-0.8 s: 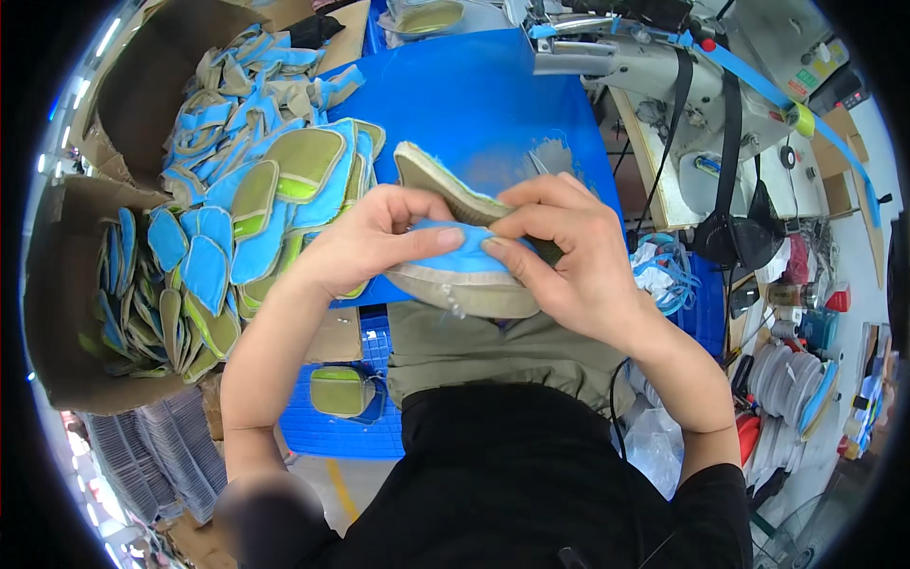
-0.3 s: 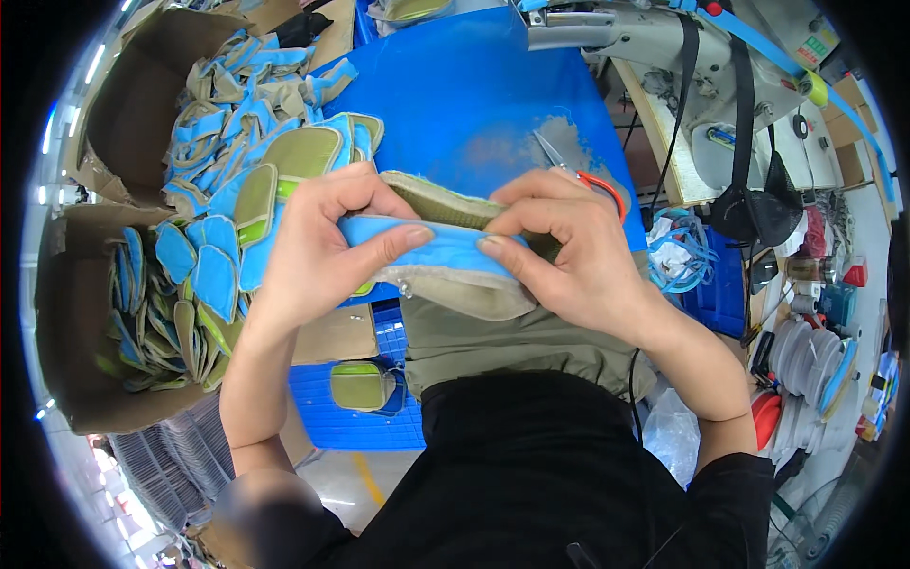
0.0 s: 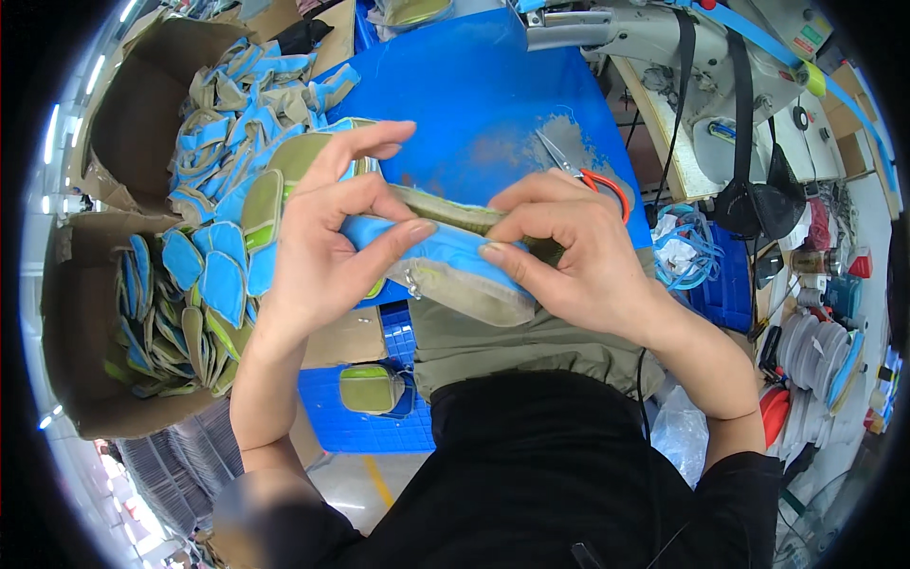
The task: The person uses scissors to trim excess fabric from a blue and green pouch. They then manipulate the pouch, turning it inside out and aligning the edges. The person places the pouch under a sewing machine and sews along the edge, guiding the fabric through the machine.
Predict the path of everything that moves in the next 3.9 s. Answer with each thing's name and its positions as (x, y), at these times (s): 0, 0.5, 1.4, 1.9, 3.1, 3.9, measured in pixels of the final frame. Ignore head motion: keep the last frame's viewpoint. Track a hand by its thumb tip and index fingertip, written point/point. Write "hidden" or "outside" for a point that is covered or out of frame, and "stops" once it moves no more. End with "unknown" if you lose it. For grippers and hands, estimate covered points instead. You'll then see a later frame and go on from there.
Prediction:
blue and olive green fabric pouch: (448, 256) (459, 277) (478, 316) (513, 237) (503, 80) (501, 74)
left hand: (422, 223)/(404, 219) (419, 253)/(395, 260) (437, 298)/(409, 306) (481, 187)/(439, 166) (494, 18)/outside outside
right hand: (500, 255)/(502, 247) (501, 264)/(514, 260) (537, 307)/(568, 306) (561, 249)/(544, 237) (549, 53)/(520, 51) (542, 28)/(530, 34)

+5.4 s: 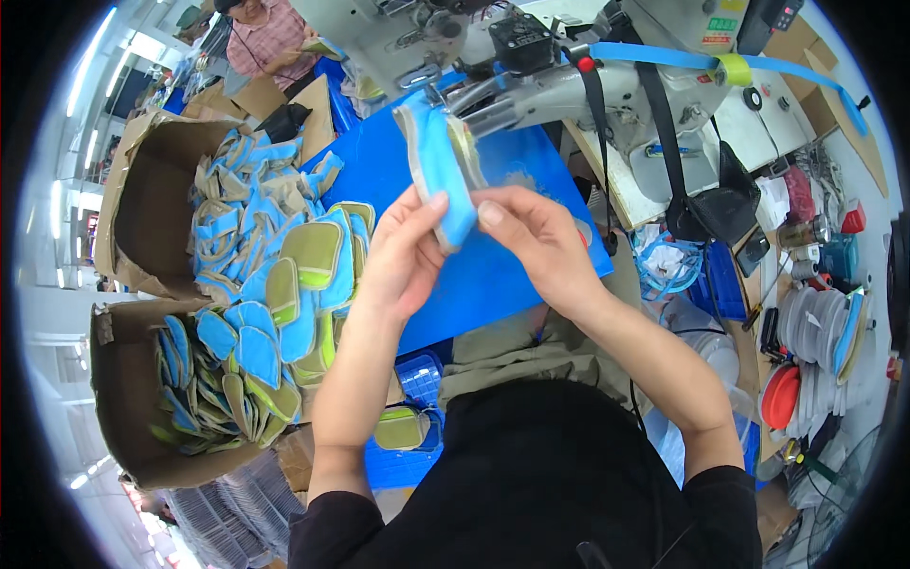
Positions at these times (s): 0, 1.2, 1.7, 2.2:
left hand: (442, 195)/(454, 180) (441, 219)/(442, 211) (383, 123)/(391, 108) (426, 162)/(426, 154)
right hand: (479, 221)/(476, 211) (463, 206)/(477, 196) (491, 197)/(476, 209) (464, 225)/(475, 254)

